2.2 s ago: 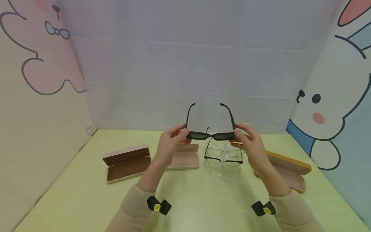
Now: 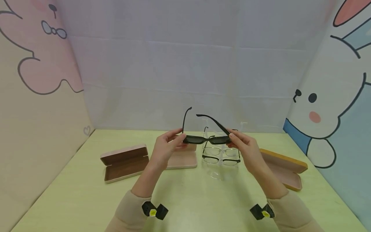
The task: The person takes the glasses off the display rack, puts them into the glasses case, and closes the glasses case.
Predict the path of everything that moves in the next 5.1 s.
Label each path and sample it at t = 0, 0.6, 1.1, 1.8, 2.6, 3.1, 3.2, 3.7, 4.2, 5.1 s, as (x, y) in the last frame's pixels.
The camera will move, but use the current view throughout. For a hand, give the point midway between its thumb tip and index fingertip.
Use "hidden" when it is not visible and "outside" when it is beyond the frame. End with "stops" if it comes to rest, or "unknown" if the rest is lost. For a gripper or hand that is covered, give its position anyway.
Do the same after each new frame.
black sunglasses: (207, 139) (206, 140) (206, 139) (205, 140) (203, 140) (202, 141) (202, 141) (203, 142) (204, 141) (198, 143)
left hand: (184, 132) (182, 133) (182, 133) (181, 133) (181, 133) (180, 134) (180, 134) (183, 137) (185, 140) (178, 141)
right hand: (228, 132) (226, 134) (224, 134) (223, 135) (222, 135) (222, 135) (222, 135) (223, 134) (223, 133) (218, 137)

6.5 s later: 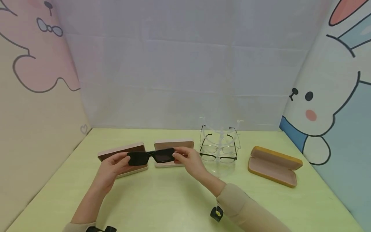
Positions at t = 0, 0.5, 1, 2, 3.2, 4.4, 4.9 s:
black sunglasses: (151, 156) (142, 158) (134, 157) (123, 161) (123, 164) stops
left hand: (129, 157) (120, 158) (113, 159) (102, 164) (103, 169) (99, 159) (99, 155)
right hand: (172, 152) (161, 154) (154, 154) (142, 157) (143, 159) (142, 150) (141, 144)

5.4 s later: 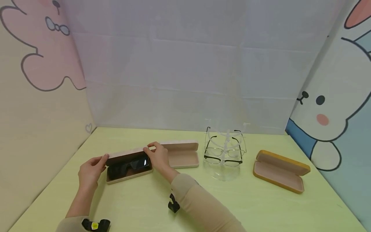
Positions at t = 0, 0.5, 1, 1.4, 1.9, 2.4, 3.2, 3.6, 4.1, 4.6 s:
left hand: (105, 157) (104, 159) (105, 161) (105, 162) (106, 162) (107, 164) (108, 168) (108, 168) (108, 168) (109, 159)
right hand: (144, 147) (145, 151) (146, 152) (146, 154) (146, 155) (146, 157) (146, 163) (146, 164) stops

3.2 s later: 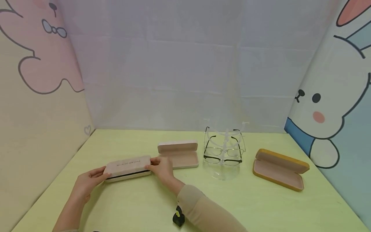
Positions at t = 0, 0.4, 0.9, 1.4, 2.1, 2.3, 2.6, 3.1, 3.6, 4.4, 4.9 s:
left hand: (107, 170) (107, 170) (108, 170) (108, 161) (136, 153) (147, 153) (165, 153) (187, 152) (199, 147) (206, 147) (206, 146)
right hand: (146, 164) (146, 165) (145, 166) (148, 167) (169, 167) (180, 167) (200, 168) (228, 162) (248, 149) (245, 145) (245, 145)

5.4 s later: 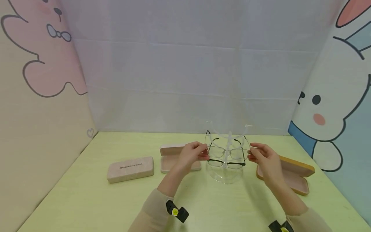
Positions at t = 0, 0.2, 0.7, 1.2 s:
left hand: (206, 148) (205, 148) (201, 147) (196, 141)

